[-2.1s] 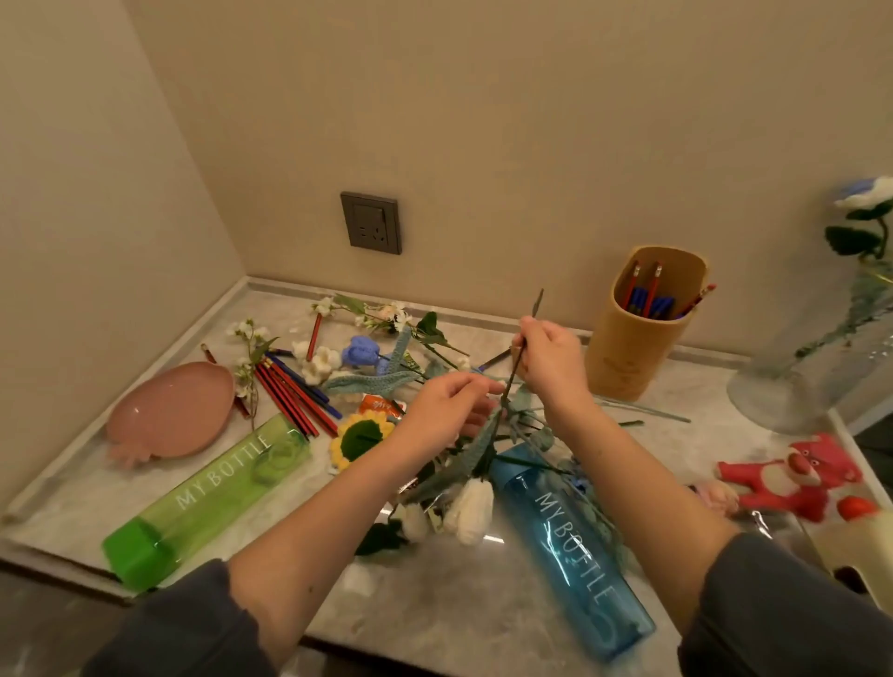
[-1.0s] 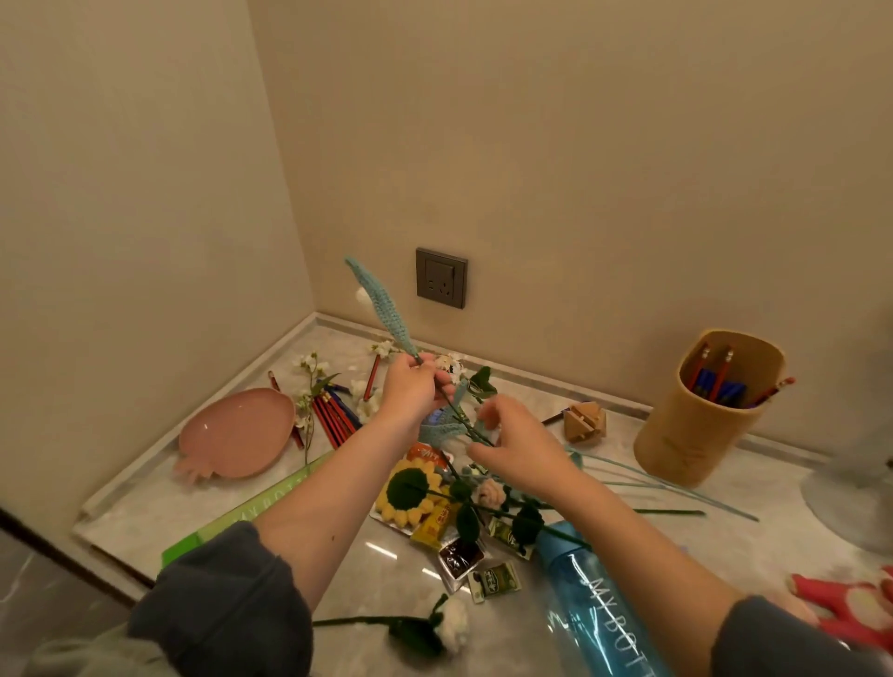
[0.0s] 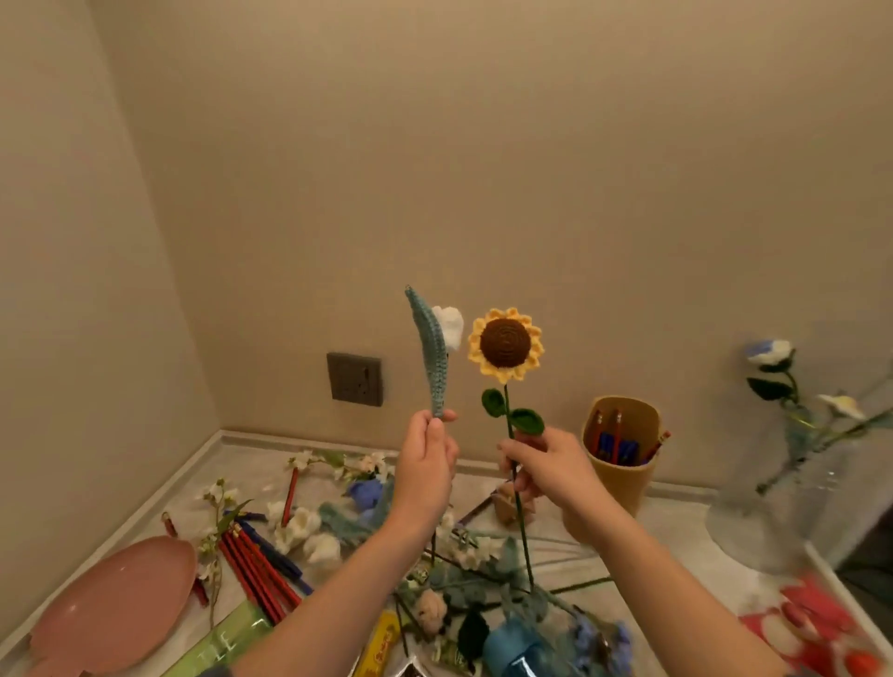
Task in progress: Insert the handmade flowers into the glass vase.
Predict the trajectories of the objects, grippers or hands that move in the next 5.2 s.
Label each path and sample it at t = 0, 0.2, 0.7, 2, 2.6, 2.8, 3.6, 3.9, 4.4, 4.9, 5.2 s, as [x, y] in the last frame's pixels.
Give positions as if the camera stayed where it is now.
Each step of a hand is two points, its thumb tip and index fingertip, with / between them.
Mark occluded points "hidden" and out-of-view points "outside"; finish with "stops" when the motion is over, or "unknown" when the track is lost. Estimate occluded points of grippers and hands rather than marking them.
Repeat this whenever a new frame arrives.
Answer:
white crochet tulip with long leaf: [437, 356] [532, 337] [771, 286] [817, 276] [793, 365] stops
crochet sunflower: [507, 370] [617, 333] outside outside outside outside outside stops
left hand: [435, 415]/[456, 421] [529, 398]/[550, 398] [805, 354]/[810, 333] [822, 332]/[848, 320] [805, 405]/[814, 395] [819, 397]/[810, 393] [799, 416]/[796, 407] [749, 425]/[762, 417] [485, 472]/[499, 464] [357, 658]/[369, 649] outside
right hand: [505, 444]/[503, 458] [601, 413]/[599, 420] outside [891, 358]/[887, 355] [848, 409]/[859, 408] [856, 412]/[862, 423] [846, 461]/[884, 444] [782, 463]/[791, 445] [550, 492]/[544, 477] [408, 675]/[404, 665] outside

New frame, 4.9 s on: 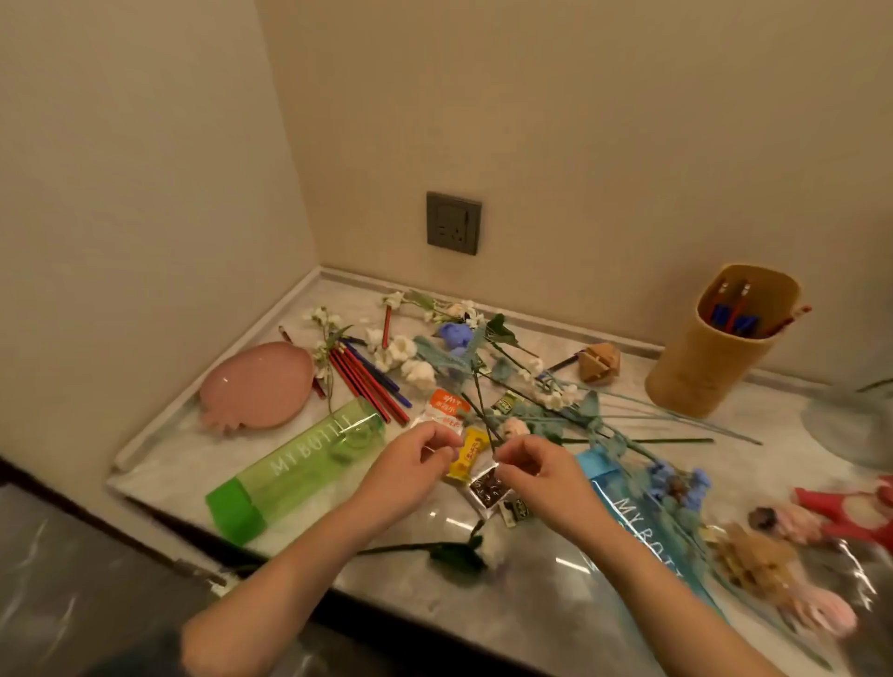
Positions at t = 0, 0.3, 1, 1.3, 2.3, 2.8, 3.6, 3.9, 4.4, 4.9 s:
white crochet rose with dark leaves: [462, 553] [462, 553] [474, 497] [484, 406] [442, 288] [545, 233] outside outside outside outside
blue crochet tulip with pale leaf: [456, 338] [456, 338] [456, 338] [456, 338] [494, 300] [600, 235] outside outside outside outside
left hand: [451, 453]/[463, 447] [430, 510]/[441, 507] [440, 498]/[446, 506] [439, 423]/[444, 442] [445, 317]/[463, 326] [575, 277]/[591, 275] outside outside outside outside
right hand: [496, 472]/[493, 464] [452, 546]/[459, 509] [462, 466]/[458, 445] [469, 357]/[479, 356] [510, 359]/[499, 353] [584, 334]/[579, 321] outside outside outside outside

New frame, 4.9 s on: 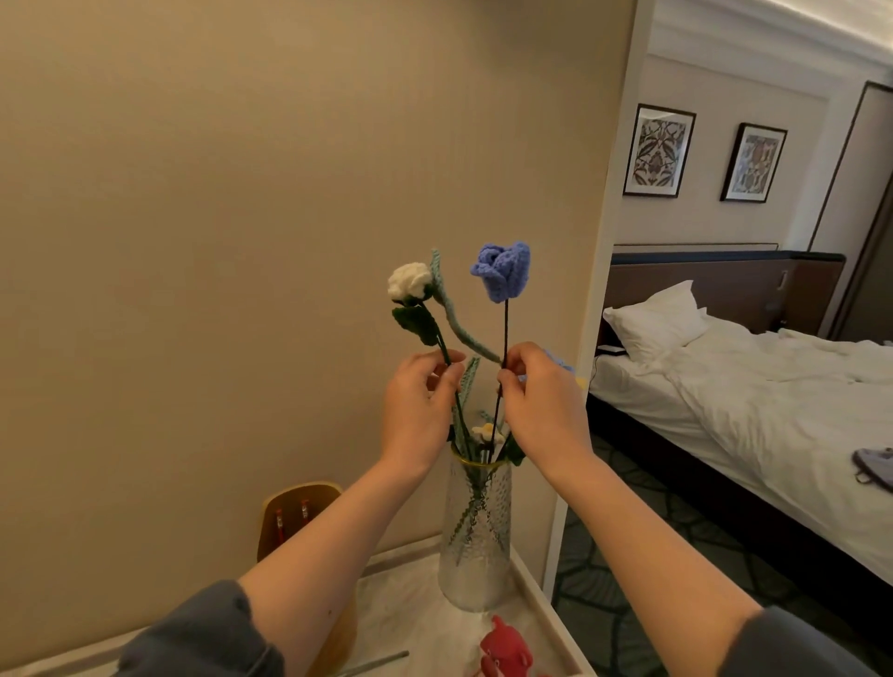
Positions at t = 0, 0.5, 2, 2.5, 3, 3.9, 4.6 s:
white crochet rose with dark leaves: [421, 315] [450, 299] [431, 406] [451, 394] stops
blue crochet tulip with pale leaf: [504, 293] [493, 314] [510, 405] stops
left hand: [456, 361]/[465, 355] [466, 350]/[477, 346] [460, 449]/[458, 448] [359, 505]/[361, 499] outside outside outside
right hand: [502, 366]/[501, 368] [497, 382]/[494, 382] [497, 455]/[500, 449] [397, 516]/[406, 483] outside outside outside

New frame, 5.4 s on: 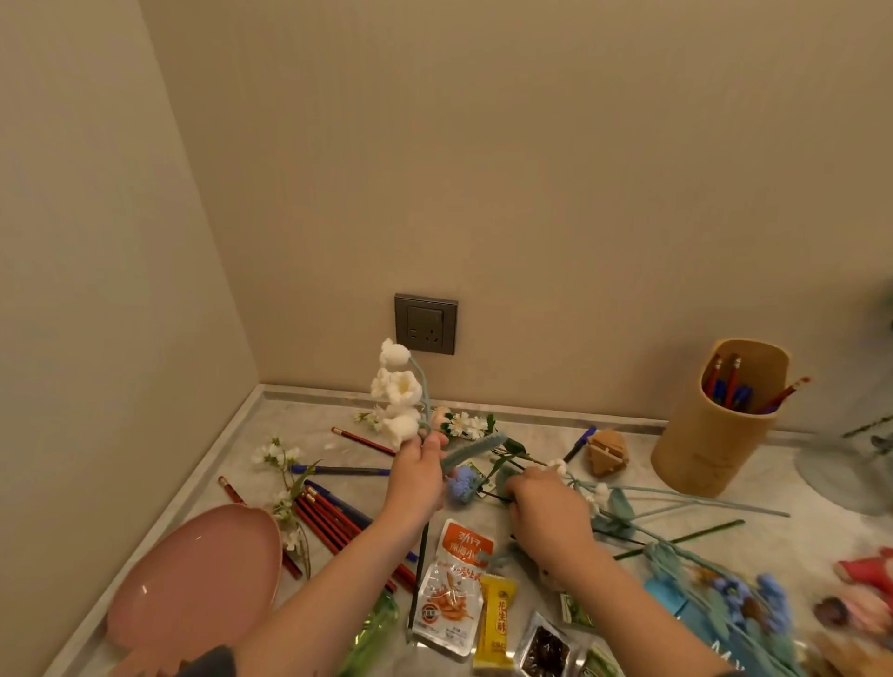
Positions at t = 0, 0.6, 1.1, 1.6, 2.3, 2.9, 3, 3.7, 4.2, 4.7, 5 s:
white crochet lily of the valley: [407, 408] [403, 384] [592, 302] outside [882, 262] outside outside outside outside [857, 288] [854, 324]
round blue crochet carnation: [470, 484] [503, 377] [792, 254] outside outside outside outside outside outside outside outside
left hand: [434, 432]/[450, 438] [434, 410]/[457, 419] [638, 350]/[654, 368] outside outside outside outside outside outside outside outside
right hand: [517, 492]/[504, 488] [527, 415]/[512, 403] [745, 318]/[726, 305] outside outside outside outside outside outside outside outside

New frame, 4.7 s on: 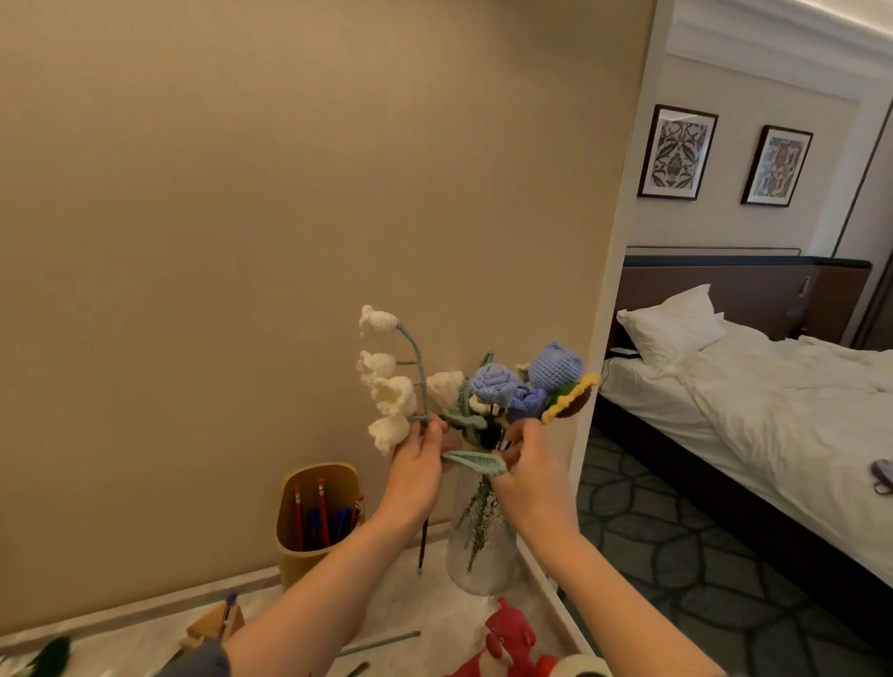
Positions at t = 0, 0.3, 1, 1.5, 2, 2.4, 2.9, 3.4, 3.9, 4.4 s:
crochet sunflower: [569, 399] [569, 399] [569, 399] [569, 399] [569, 399] [569, 399] [569, 399] [413, 406] [416, 406] [394, 373]
white crochet lily of the valley: [398, 395] [419, 423] [371, 422] [363, 446] [429, 464] [529, 451] [585, 427] [542, 413] [537, 362] [465, 339]
clear glass vase: [481, 528] [481, 528] [456, 539] stops
left hand: [434, 421]/[445, 421] [455, 444]/[456, 435] [413, 430]/[425, 430] [407, 466]/[417, 462] [443, 499]/[439, 498] [493, 494]/[513, 487] [469, 495]/[438, 476] [444, 417]/[436, 404] [457, 417]/[445, 396] [443, 386]/[438, 371]
right hand: [489, 450]/[501, 446] [493, 469]/[524, 455] [446, 493]/[470, 467] [461, 528]/[465, 544] [478, 523]/[443, 493] [481, 546]/[474, 490] [517, 466]/[529, 476] [485, 455]/[488, 457] [509, 393]/[506, 409] [484, 377]/[486, 368]

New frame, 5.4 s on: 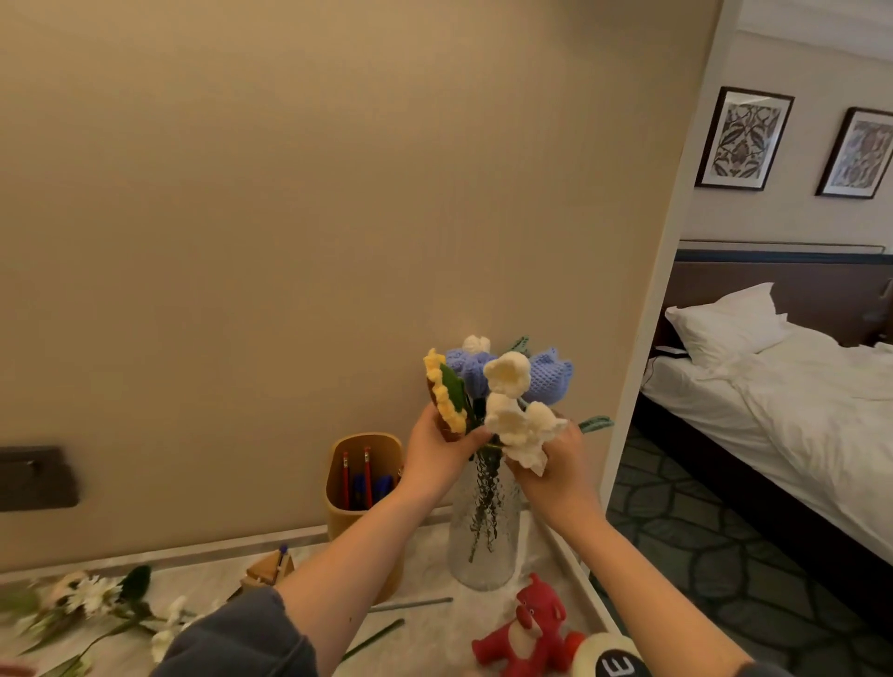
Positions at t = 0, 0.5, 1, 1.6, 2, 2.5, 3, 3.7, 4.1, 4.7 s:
crochet sunflower: [446, 391] [463, 402] stops
blue crochet forget-me-not sprig: hidden outside outside outside outside [306, 649] [307, 500] [177, 505] [163, 499] [219, 420]
green crochet eucalyptus stem: hidden outside outside outside outside outside outside outside outside [247, 539]
left hand: [490, 426]/[467, 397] [444, 470]/[427, 446] [295, 563]/[294, 545] [184, 672]/[197, 649] [151, 658]/[154, 649] [130, 573]/[147, 573] [175, 573]/[183, 560] [140, 616]/[156, 626] [139, 599]/[159, 620] [201, 526]/[219, 555]
right hand: [509, 449]/[509, 432] [514, 490]/[520, 488] [349, 575]/[337, 573] outside/[243, 665] [215, 633]/[201, 647] [212, 586]/[186, 591] [188, 551]/[168, 553] outside [244, 613]/[236, 633] [237, 465]/[233, 468]

